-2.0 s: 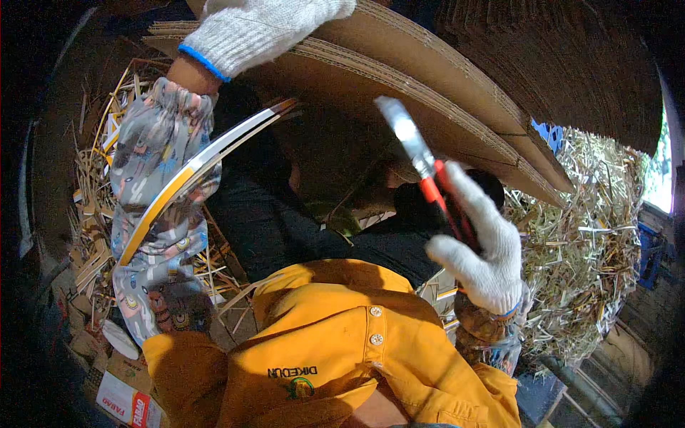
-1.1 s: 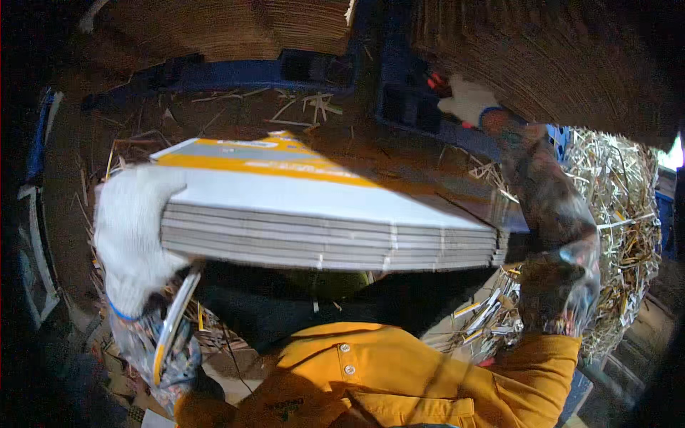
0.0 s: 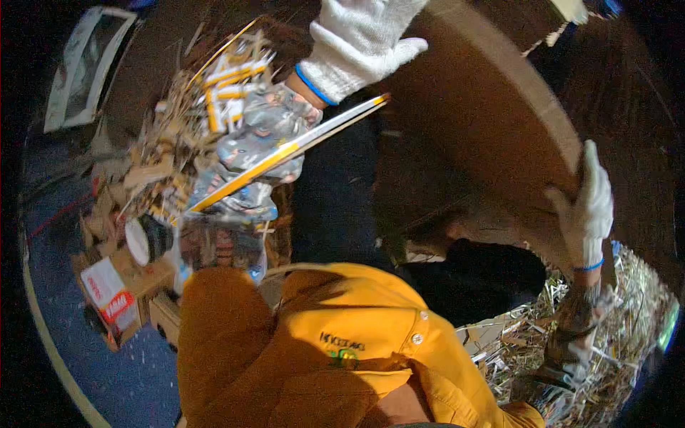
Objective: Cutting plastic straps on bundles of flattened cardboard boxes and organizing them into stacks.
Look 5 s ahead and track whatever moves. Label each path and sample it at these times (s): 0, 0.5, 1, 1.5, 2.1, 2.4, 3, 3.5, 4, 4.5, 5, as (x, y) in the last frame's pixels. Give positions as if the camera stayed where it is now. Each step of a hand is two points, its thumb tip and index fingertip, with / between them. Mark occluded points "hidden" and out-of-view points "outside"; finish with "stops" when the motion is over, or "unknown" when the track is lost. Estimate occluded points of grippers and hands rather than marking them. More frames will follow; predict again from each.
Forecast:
bundle of flat cardboard boxes with yellow-white printed side: (476, 128) (480, 141) (486, 149) (486, 162) (489, 142) (492, 145) (525, 120) (539, 129) (604, 21) hidden outside
long yellow-white cardboard strip: (289, 151) (249, 233) (79, 272) hidden hidden hidden hidden hidden hidden hidden hidden
left hand: (417, 44)/outside (301, 284)/(287, 224) (86, 202)/(74, 193) (231, 106)/(228, 84) (387, 22)/outside (380, 12)/outside unknown
right hand: (558, 192)/(590, 140) (571, 156)/(595, 119) (565, 158)/(586, 122) (570, 161)/(597, 127) (550, 186)/(596, 165) (469, 171)/(458, 167) (472, 189)/(467, 156) (501, 202)/(498, 171) unknown

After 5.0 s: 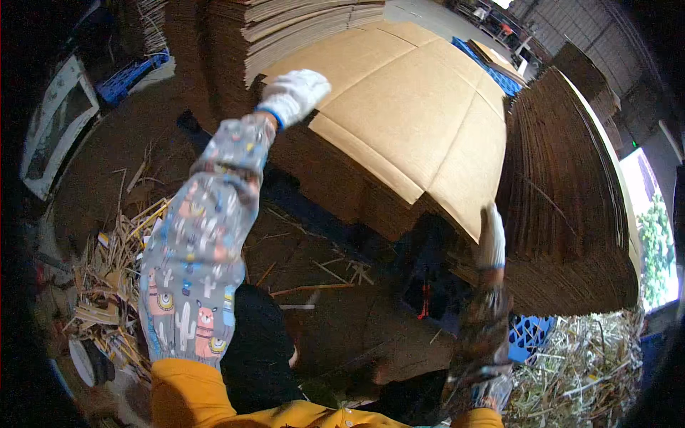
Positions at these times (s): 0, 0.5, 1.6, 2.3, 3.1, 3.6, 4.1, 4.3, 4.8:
bundle of flat cardboard boxes with yellow-white printed side: (401, 107) (371, 96) (425, 96) stops
bundle of flat brown cardboard boxes: (599, 139) (599, 139) (599, 139) (599, 139) (618, 218) (612, 192) (610, 319) (574, 316) (560, 356)
left hand: (328, 86)/(321, 82) (343, 137)/(343, 115) (356, 153)/(356, 107) (343, 149)/(351, 107) unknown
right hand: (490, 211)/(482, 204) (466, 186)/(463, 180) (585, 249)/(616, 250) (590, 231)/(613, 218) (600, 256)/(625, 243) (603, 249)/(619, 234) (555, 327)/(567, 314) (461, 423)/(485, 409) (587, 383)/(576, 368)

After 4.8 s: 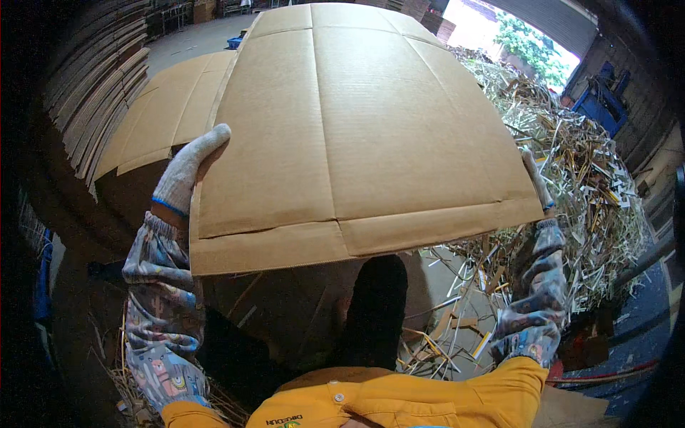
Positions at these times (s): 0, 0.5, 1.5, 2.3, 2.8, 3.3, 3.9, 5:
bundle of flat brown cardboard boxes: (359, 139) (341, 180) (275, 239) (286, 248) (304, 247) (295, 244) (297, 237) (285, 225)
left hand: (218, 127)/(229, 131) (210, 244)/(215, 227) (173, 251)/(169, 241) (307, 304)/(309, 277) (238, 256)/(229, 218) (247, 254)/(236, 218) (297, 231)/(283, 198) (311, 195)/(288, 163)
right hand: (529, 153)/(506, 155) (462, 241)/(446, 229) (379, 118)/(377, 84) (276, 251)/(281, 221) (470, 204)/(461, 203) (422, 227)/(408, 221) (411, 208)/(420, 195) (386, 250)/(387, 225)

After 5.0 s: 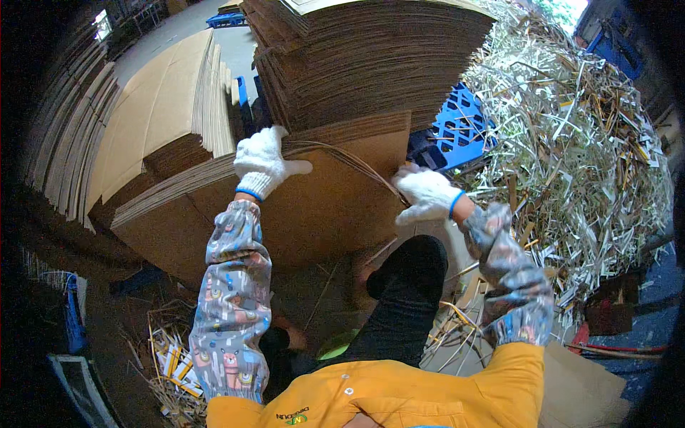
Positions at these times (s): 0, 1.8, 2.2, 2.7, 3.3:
bundle of flat brown cardboard boxes: (284, 203) (264, 277) (272, 236) (257, 223) (265, 212)
bunch of thin cardboard edge strips: (362, 166) (371, 203) (385, 197) (302, 150) (331, 150)
left hand: (308, 166)/(279, 135) (211, 290)/(197, 257) (233, 240)/(216, 206) (228, 203)/(202, 170) (232, 206)/(209, 173)
right hand: (401, 218)/(401, 188) (391, 223)/(373, 186) (323, 199)/(316, 145) (281, 194)/(299, 155) (241, 194)/(260, 175)

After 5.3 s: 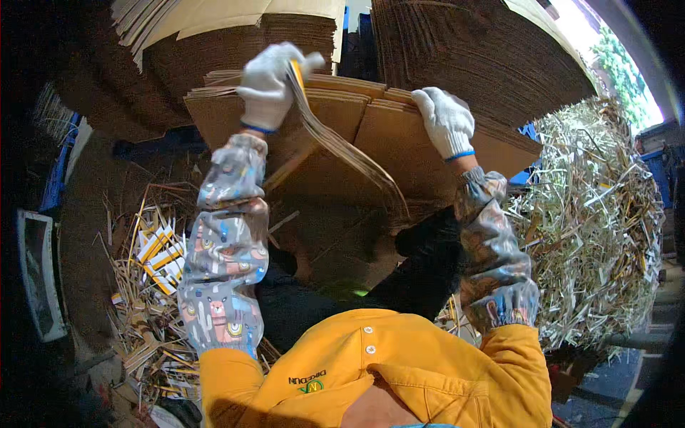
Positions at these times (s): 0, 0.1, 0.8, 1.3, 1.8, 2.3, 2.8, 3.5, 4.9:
bundle of flat brown cardboard boxes: (359, 144) (350, 147) (352, 143) (360, 153) (356, 153) (348, 158) (366, 159) (372, 159) (342, 166)
bunch of thin cardboard edge strips: (340, 147) (325, 140) (350, 230) stops
left hand: (316, 65)/(301, 58) (283, 43)/(269, 51) (214, 211)/(214, 201) (282, 89)/(262, 95) (282, 94)/(261, 97) (221, 102)/(222, 88) (216, 112)/(218, 105) (225, 104)/(220, 107) (208, 113)/(206, 104)
right hand: (414, 94)/(423, 93) (412, 96)/(419, 97) (424, 92)/(425, 91) (474, 146)/(490, 129) (511, 130)/(506, 130) (429, 118)/(434, 117) (425, 118)/(432, 127) (434, 123)/(434, 123) (445, 118)/(447, 116)

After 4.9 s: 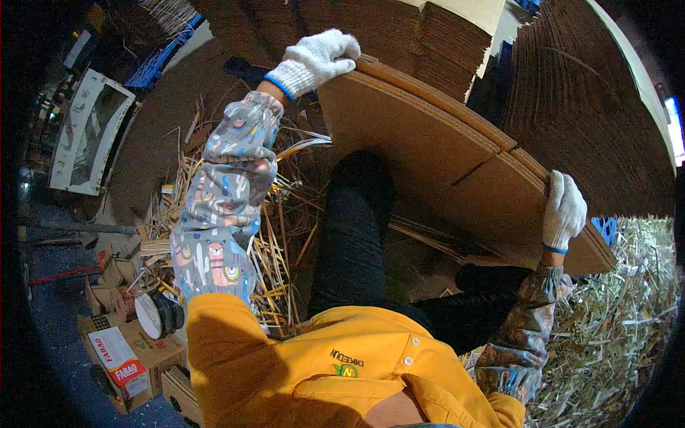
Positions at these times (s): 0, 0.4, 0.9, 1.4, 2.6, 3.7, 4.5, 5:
left hand: (351, 63)/(351, 53) (348, 64)/(346, 56) (349, 75)/(351, 68) (349, 65)/(345, 59) (350, 67)/(349, 61) (360, 54)/(362, 34) (322, 41)/(319, 37) (300, 166)/(292, 147)
right hand: (558, 175)/(559, 174) (557, 172)/(556, 175) (554, 171)/(554, 169) (558, 183)/(554, 166) (558, 160)/(561, 172) (561, 179)/(556, 160) (557, 172)/(556, 172) (548, 175)/(545, 174)

